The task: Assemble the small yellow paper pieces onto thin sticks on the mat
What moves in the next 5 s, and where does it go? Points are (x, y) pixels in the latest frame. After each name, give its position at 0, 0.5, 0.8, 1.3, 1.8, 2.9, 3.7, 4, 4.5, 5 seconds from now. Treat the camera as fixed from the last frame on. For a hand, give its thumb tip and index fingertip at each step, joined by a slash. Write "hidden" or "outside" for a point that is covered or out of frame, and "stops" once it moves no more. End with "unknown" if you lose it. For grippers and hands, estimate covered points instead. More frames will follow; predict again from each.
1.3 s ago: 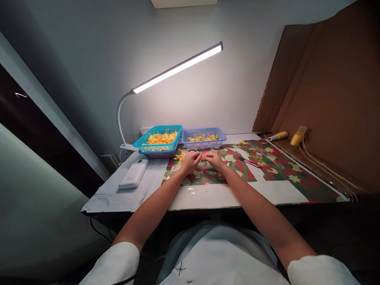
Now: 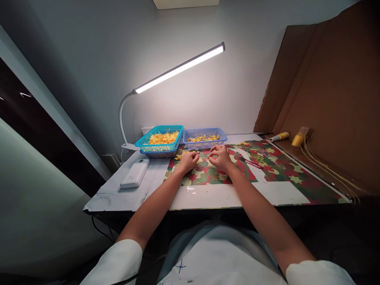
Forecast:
small red snips: (254, 165) (254, 165) (254, 165) (246, 162) (226, 153) (212, 159) (223, 155) (223, 153) (237, 160) (237, 160)
thin yellow stick: (202, 158) (204, 158) (204, 157) (205, 157) hidden (204, 158) (195, 164) stops
left hand: (197, 156)/(196, 161) (206, 157)/(206, 160) (203, 155)/(202, 160) (204, 154)/(205, 158) unknown
right hand: (210, 157)/(209, 161) (208, 156)/(207, 158) (218, 150)/(216, 152) (242, 161)/(246, 158) (222, 152)/(224, 155) (209, 157)/(211, 162) (219, 146)/(218, 150) (221, 151)/(223, 156) (196, 158)/(190, 170) (223, 141)/(225, 150)

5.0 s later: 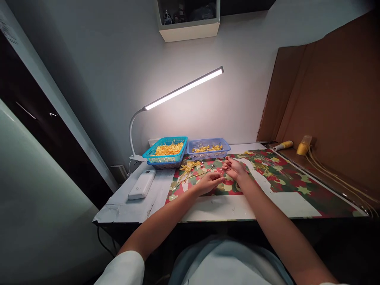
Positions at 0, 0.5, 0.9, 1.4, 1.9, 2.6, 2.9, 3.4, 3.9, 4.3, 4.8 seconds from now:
yellow paper flower on a thin stem: hidden hidden hidden hidden (188, 170) (188, 158) (187, 154) (198, 159) (207, 167) (210, 170) (210, 170)
left hand: (226, 179)/(225, 184) (193, 170)/(191, 168) (190, 164)/(191, 164) (186, 169)/(186, 166) (185, 170)/(185, 171) (185, 158)/(184, 159) (184, 156)/(183, 157) (196, 159)/(195, 163) (207, 169)/(207, 170) (210, 172)/(209, 167) (208, 174)/(210, 167)
right hand: (227, 151)/(229, 160) (242, 149)/(241, 151) (241, 151)/(239, 152) (239, 151)/(237, 153) (238, 151)/(236, 154) (217, 162)/(217, 165) (217, 159)/(218, 162) (221, 157)/(223, 165) (211, 167)/(220, 165) (212, 171)/(221, 166) (215, 170)/(220, 168)

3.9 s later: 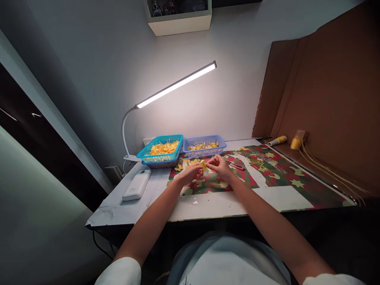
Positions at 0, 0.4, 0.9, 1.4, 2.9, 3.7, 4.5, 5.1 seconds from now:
yellow paper flower on a thin stem: (203, 165) (206, 168) (207, 167) (207, 167) (207, 174) (207, 175) (209, 169) (208, 167)
left hand: (204, 167)/(204, 167) (206, 170)/(205, 165) (205, 172)/(206, 164) (205, 170)/(205, 170) (206, 174)/(204, 174) (206, 173)/(204, 173) (206, 167)/(204, 168) (203, 271)/(200, 262)
right hand: (206, 165)/(216, 162) (209, 168)/(218, 163) (211, 167)/(216, 165) (210, 169)/(216, 165) (211, 172)/(209, 173) (210, 173)/(213, 170) (209, 171)/(218, 163) (211, 171)/(219, 163)

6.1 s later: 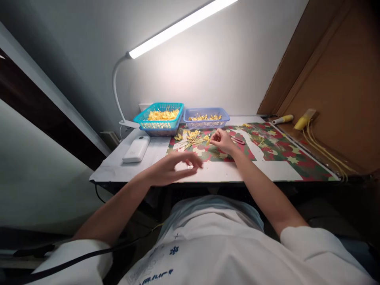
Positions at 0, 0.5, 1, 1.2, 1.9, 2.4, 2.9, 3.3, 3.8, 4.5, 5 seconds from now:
yellow paper flower on a thin stem: (207, 139) (210, 139) (212, 135) (209, 133) (212, 135) (209, 131) (210, 133) stops
left hand: (197, 168)/(203, 166) (210, 139)/(209, 139) (209, 136)/(207, 135) (207, 134)/(206, 133) (211, 137)/(211, 135) (208, 134)/(207, 129) (208, 136)/(210, 130) stops
right hand: (209, 142)/(217, 138) (213, 137)/(218, 136) (219, 129)/(221, 135) (217, 131)/(221, 137) (213, 132)/(212, 138) (216, 132)/(211, 129) (212, 136)/(214, 140) stops

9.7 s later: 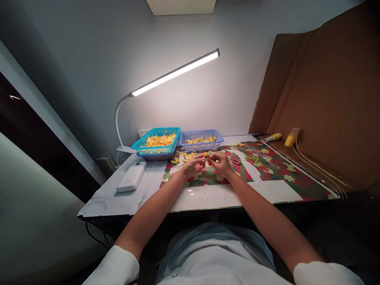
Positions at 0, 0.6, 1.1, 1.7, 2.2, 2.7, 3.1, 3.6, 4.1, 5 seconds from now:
yellow paper flower on a thin stem: (205, 157) (205, 157) (205, 156) (206, 156) (206, 157) (206, 158) (206, 162) (206, 164) (207, 166) (207, 160)
left hand: (206, 161)/(206, 154) (204, 158)/(205, 151) (203, 157)/(203, 151) (204, 159)/(206, 152) (205, 160)/(207, 152) (206, 160)/(208, 152) (208, 164)/(209, 158) (209, 167)/(210, 161) (209, 168)/(210, 163) (210, 163)/(211, 157)
right hand: (206, 159)/(211, 163) (206, 158)/(208, 161) (207, 158)/(207, 160) (209, 157)/(209, 161) (208, 158)/(210, 160) (207, 159)/(208, 161) (207, 164)/(206, 164) (207, 167)/(207, 168) (207, 168)/(207, 169) (208, 159)/(208, 161)

